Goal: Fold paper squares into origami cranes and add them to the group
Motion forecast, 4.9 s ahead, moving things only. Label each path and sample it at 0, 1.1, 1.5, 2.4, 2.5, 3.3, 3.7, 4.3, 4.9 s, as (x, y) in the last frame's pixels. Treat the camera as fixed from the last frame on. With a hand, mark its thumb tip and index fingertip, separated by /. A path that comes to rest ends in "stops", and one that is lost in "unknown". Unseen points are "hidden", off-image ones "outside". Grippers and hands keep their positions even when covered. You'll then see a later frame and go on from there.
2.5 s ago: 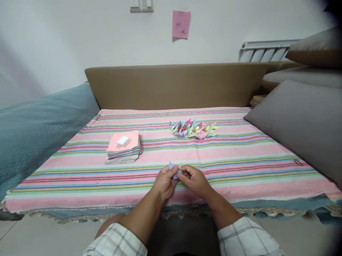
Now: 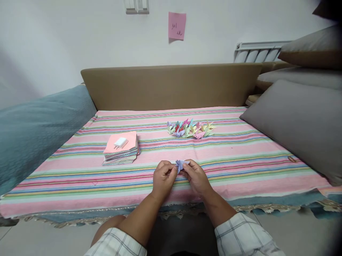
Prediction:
left hand: (178, 170)/(179, 170) (178, 167)/(178, 170) (177, 165)/(178, 175) (179, 165)/(176, 179) (177, 163)/(177, 179) (176, 162)/(176, 176) (175, 162)/(175, 173) (174, 161)/(174, 172) (168, 161)/(172, 169)
right hand: (183, 164)/(183, 166) (182, 164)/(182, 164) (181, 165)/(179, 168) (181, 164)/(181, 171) (182, 163)/(182, 172) (184, 161)/(186, 172) (184, 160)/(185, 171) (187, 159)/(186, 171) (189, 159)/(188, 169)

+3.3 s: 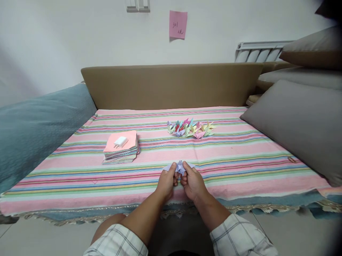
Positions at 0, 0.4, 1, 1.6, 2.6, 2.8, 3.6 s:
lavender origami crane: (180, 168) (180, 168) (178, 166) (178, 166) (176, 172) (177, 174) (191, 143)
left hand: (175, 161)/(176, 176) (175, 161)/(175, 173) (173, 160)/(174, 171) (168, 160)/(172, 168) (167, 161)/(169, 167) (170, 162)/(171, 168) (165, 159)/(163, 167)
right hand: (183, 161)/(186, 171) (184, 160)/(184, 171) (187, 158)/(185, 170) (188, 159)/(187, 169) (187, 158)/(188, 158) (181, 168)/(179, 161) (197, 144)/(196, 146)

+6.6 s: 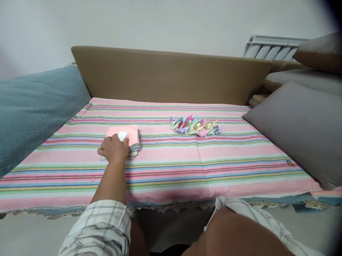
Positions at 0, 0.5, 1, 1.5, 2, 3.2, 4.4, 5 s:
white plug charger: (122, 136) (122, 137) (117, 136) (114, 137) (107, 134) (122, 138) stops
peach paper square: (126, 132) (126, 132) (126, 132) (124, 138) (127, 143) (180, 173) (176, 170) (175, 163)
left hand: (127, 139)/(118, 137) (126, 139)/(118, 137) (122, 137)/(114, 136) (118, 139)/(111, 136) (112, 136)/(104, 130) (171, 176)/(170, 174) (158, 175)/(157, 172) (158, 168)/(154, 172)

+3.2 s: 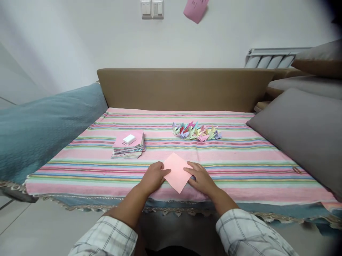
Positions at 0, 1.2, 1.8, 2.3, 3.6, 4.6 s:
peach paper square: (176, 171) (174, 169) (173, 163) (173, 162) (175, 161) (177, 160)
left hand: (169, 174)/(169, 173) (158, 173)/(158, 170) (158, 167)/(155, 170) (158, 166)/(154, 167) (179, 183)/(178, 167) (175, 169)/(175, 163)
right hand: (188, 177)/(183, 168) (187, 180)/(186, 171) (189, 168)/(189, 171) (189, 167)/(193, 171) (192, 168)/(191, 167) (187, 164)/(188, 161)

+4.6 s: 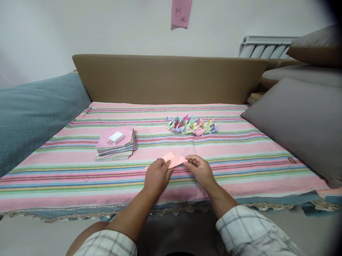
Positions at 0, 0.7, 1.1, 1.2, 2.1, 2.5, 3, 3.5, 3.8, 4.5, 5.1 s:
left hand: (171, 168)/(170, 161) (170, 168)/(170, 163) (170, 168)/(171, 164) (171, 168)/(171, 164) (173, 173)/(173, 163) (176, 178)/(176, 168) (174, 179)/(172, 168) (159, 175)/(156, 176) (153, 172)/(150, 177) (160, 169)/(160, 163) (152, 163)/(158, 160)
right hand: (184, 163)/(185, 159) (184, 163)/(184, 159) (186, 163)/(186, 160) (186, 162)/(185, 160) (189, 162)/(190, 157) (187, 168)/(181, 161) (180, 179)/(179, 164) (192, 172)/(191, 159) (195, 171)/(194, 160) (190, 164)/(188, 159) (192, 168)/(188, 169)

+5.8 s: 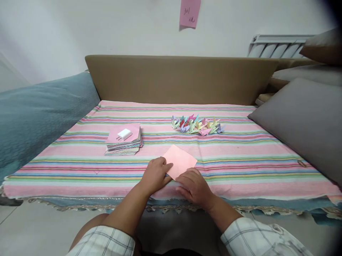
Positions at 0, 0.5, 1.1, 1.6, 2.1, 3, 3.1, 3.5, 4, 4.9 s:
left hand: (173, 175)/(174, 166) (169, 172)/(170, 165) (160, 166)/(160, 162) (160, 161)/(156, 165) (161, 162)/(161, 157) (178, 179)/(176, 165) (175, 178)/(173, 165) (163, 171)/(161, 167) (155, 163)/(154, 164) (160, 166)/(158, 165)
right hand: (179, 185)/(174, 179) (188, 176)/(187, 161) (194, 169)/(190, 164) (194, 162)/(196, 167) (193, 162)/(197, 165) (188, 173)/(182, 163) (191, 171)/(186, 161) (199, 167)/(195, 158) (201, 166)/(197, 160) (195, 167)/(193, 161)

